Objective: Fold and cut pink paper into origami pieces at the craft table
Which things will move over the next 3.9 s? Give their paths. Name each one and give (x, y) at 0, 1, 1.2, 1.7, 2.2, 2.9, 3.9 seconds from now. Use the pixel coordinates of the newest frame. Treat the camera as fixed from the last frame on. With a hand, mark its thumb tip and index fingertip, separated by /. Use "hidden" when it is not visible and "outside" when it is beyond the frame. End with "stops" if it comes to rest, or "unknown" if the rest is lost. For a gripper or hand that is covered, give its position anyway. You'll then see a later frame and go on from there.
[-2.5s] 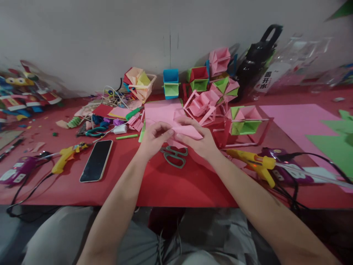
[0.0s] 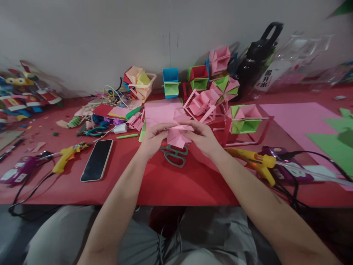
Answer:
left hand: (170, 133)/(175, 126) (174, 134)/(174, 130) (175, 131)/(172, 132) (176, 133)/(173, 131) (174, 133)/(175, 133) (172, 130)/(174, 125) (174, 132)/(176, 130)
right hand: (180, 131)/(178, 124) (178, 132)/(177, 132) (178, 132)/(178, 129) (179, 132)/(179, 128) (178, 134)/(178, 126) (181, 130)/(179, 129) (180, 132)/(178, 132)

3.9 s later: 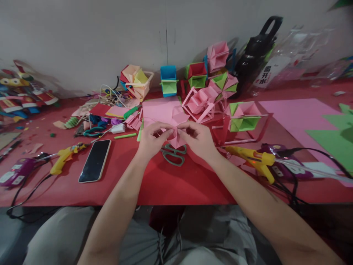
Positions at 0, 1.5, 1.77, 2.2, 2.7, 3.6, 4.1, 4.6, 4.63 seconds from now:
creased pink origami paper: (175, 136) (170, 130) (170, 129) (174, 130) (174, 131) (169, 129) (167, 130) (175, 126) (175, 126)
left hand: (172, 131)/(174, 129) (168, 127)/(167, 127) (167, 129)/(167, 129) (173, 133)/(173, 133) (174, 133)/(174, 135) (168, 127)/(166, 128) (168, 123)/(165, 127) stops
right hand: (178, 131)/(176, 130) (174, 135)/(168, 129) (173, 135)/(168, 129) (178, 132)/(176, 133) (178, 132)/(176, 135) (174, 136)/(167, 129) (169, 142)/(165, 130) (177, 124)/(176, 124) (177, 125)/(176, 125)

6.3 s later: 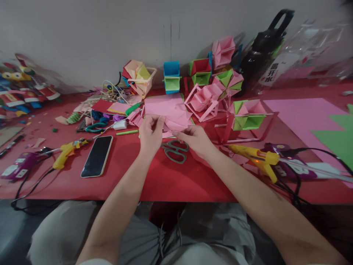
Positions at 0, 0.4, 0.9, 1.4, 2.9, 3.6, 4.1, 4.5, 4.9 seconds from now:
creased pink origami paper: (176, 124) (176, 124) (177, 128) (174, 128) (175, 127) (173, 128) (174, 129) (175, 131) (170, 129)
left hand: (163, 116)/(163, 122) (163, 117)/(162, 122) (164, 120)/(164, 124) (159, 119)/(160, 122) (167, 121)/(164, 124) (172, 125)/(167, 121) (170, 122)/(165, 120) (172, 125)/(168, 123) (165, 121)/(161, 119)
right hand: (171, 133)/(178, 139) (171, 135)/(177, 138) (168, 142)/(174, 144) (166, 142)/(171, 144) (174, 131)/(181, 137) (174, 131)/(183, 139) (174, 132)/(179, 139) (170, 131)/(183, 141) (171, 130)/(182, 142)

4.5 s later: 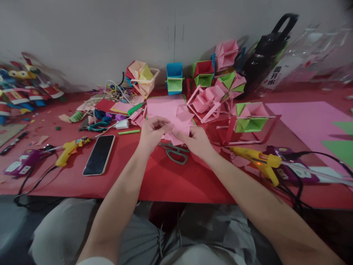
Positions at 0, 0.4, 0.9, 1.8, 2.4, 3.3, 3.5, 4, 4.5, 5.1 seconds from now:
creased pink origami paper: (176, 132) (172, 129) (170, 128) (173, 127) (176, 131) (174, 129) (174, 130) (179, 134) (178, 137) (181, 131)
left hand: (174, 126)/(170, 124) (167, 121)/(164, 120) (163, 123)/(158, 115) (174, 125)/(167, 131) (172, 125)/(170, 126) (172, 127)/(170, 124) (173, 129)/(172, 125) (176, 130)/(180, 127) (180, 130)/(182, 129) (180, 128)/(179, 128)
right hand: (172, 132)/(184, 141) (173, 131)/(184, 142) (180, 130)/(177, 124) (182, 125)/(183, 126) (183, 129)/(184, 131) (182, 130)/(180, 131) (183, 129)/(181, 131) (183, 131)/(181, 132) (183, 133)/(182, 136) (185, 123)/(188, 124)

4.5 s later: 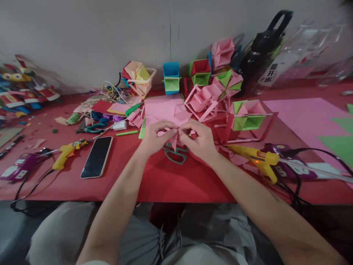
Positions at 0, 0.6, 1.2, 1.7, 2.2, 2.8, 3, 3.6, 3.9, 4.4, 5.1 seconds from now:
creased pink origami paper: (175, 137) (179, 131) (179, 129) (176, 131) (173, 130) (174, 130) (174, 132) (177, 134) (178, 134) (176, 136) (172, 129)
left hand: (178, 130)/(179, 129) (178, 128)/(177, 128) (175, 126)/(172, 125) (177, 132)/(173, 119) (173, 126)/(171, 120) (173, 127)/(172, 119) (174, 129)/(174, 121) (176, 133)/(179, 124) (177, 131)/(180, 125) (176, 128)/(179, 126) (166, 123)/(168, 121)
right hand: (181, 133)/(180, 136) (182, 123)/(185, 123) (182, 122)/(185, 125) (177, 127)/(181, 129) (174, 130)/(177, 132) (177, 127)/(178, 127) (176, 129)/(180, 126) (178, 129)/(181, 132) (178, 128)/(181, 131) (177, 129)/(180, 132) (177, 126)/(183, 138)

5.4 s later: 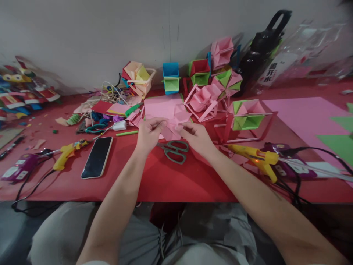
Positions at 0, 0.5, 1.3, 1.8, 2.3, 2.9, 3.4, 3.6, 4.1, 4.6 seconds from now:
creased pink origami paper: (173, 129) (172, 131) (177, 133) (174, 139) (173, 137) (170, 131) (171, 128) stops
left hand: (167, 123)/(169, 121) (167, 123)/(169, 120) (177, 131)/(173, 123) (177, 138)/(177, 130) (176, 135)/(173, 129) (171, 129)/(162, 132) (165, 126)/(158, 129) (165, 125)/(158, 130) (168, 124)/(165, 126) (169, 124)/(167, 125)
right hand: (175, 127)/(180, 136) (175, 125)/(185, 140) (179, 124)/(184, 136) (174, 130)/(186, 140) (173, 131)/(184, 142) (175, 127)/(185, 138) (185, 118)/(184, 130) (183, 120)/(181, 127) (177, 127)/(184, 134) (171, 132)/(178, 137)

